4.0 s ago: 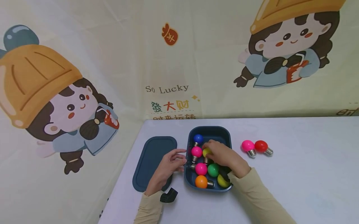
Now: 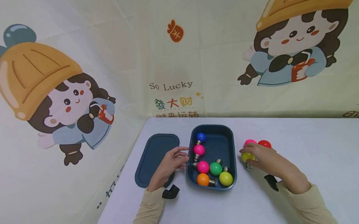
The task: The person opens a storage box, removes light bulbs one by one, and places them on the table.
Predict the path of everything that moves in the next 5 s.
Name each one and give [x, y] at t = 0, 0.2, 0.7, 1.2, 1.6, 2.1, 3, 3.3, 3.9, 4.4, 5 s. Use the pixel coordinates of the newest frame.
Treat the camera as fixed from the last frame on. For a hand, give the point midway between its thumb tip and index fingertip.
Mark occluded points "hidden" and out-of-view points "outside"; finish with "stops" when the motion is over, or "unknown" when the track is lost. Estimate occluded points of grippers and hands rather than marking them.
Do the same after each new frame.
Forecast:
right hand: [245, 163] [245, 162] [244, 163] [243, 163] [244, 162] [244, 160] [236, 160] [231, 164] [225, 168] [216, 171] [214, 173]

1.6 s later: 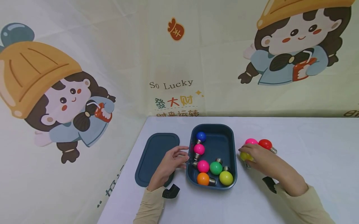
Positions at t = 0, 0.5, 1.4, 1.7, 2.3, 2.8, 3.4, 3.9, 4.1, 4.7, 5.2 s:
right hand: [244, 162] [244, 159] [236, 159] [231, 164] [224, 168] [216, 170] [214, 172] [214, 172] [213, 172] [213, 170] [216, 169]

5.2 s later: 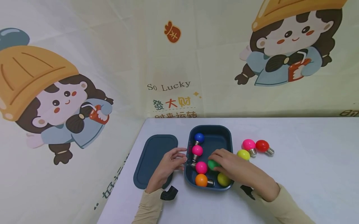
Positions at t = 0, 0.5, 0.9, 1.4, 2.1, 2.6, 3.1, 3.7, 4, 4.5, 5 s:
green light bulb: [213, 164] [218, 163] [224, 161] [234, 158] [249, 159] [255, 159] [257, 161] stops
right hand: [213, 169] [217, 168] [224, 166] [234, 164] [249, 163] [255, 163] [256, 165] [257, 167] [256, 165] [247, 164] [240, 166]

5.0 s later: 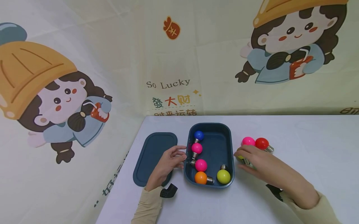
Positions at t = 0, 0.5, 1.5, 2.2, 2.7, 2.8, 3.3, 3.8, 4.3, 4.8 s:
yellow light bulb: [223, 176] [223, 176] [221, 176] [219, 173] [217, 172] [218, 172] [217, 170] [216, 168] [215, 164] [220, 162]
right hand: [239, 166] [232, 170] [218, 173] [216, 174] [214, 174] [215, 174] [215, 176] [213, 174] [213, 170] [218, 167]

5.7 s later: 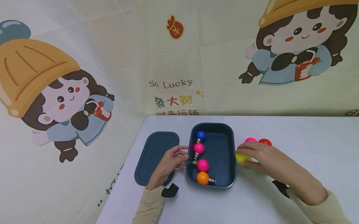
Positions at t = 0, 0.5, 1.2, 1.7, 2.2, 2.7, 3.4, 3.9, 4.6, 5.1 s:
yellow light bulb: [243, 157] [256, 156] [272, 158] [283, 161] [285, 163] [283, 162] stops
right hand: [240, 163] [253, 161] [269, 162] [279, 164] [282, 164] [280, 163] [279, 159] [263, 158] [240, 156] [222, 161]

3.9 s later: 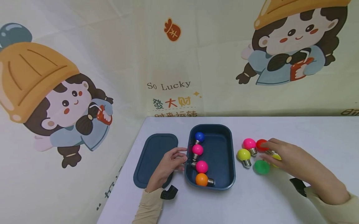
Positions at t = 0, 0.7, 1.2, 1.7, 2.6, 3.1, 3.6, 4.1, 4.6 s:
right hand: [261, 157] [239, 156] [221, 160] [212, 161] [202, 163] [200, 166] [198, 170] [198, 170] [201, 165]

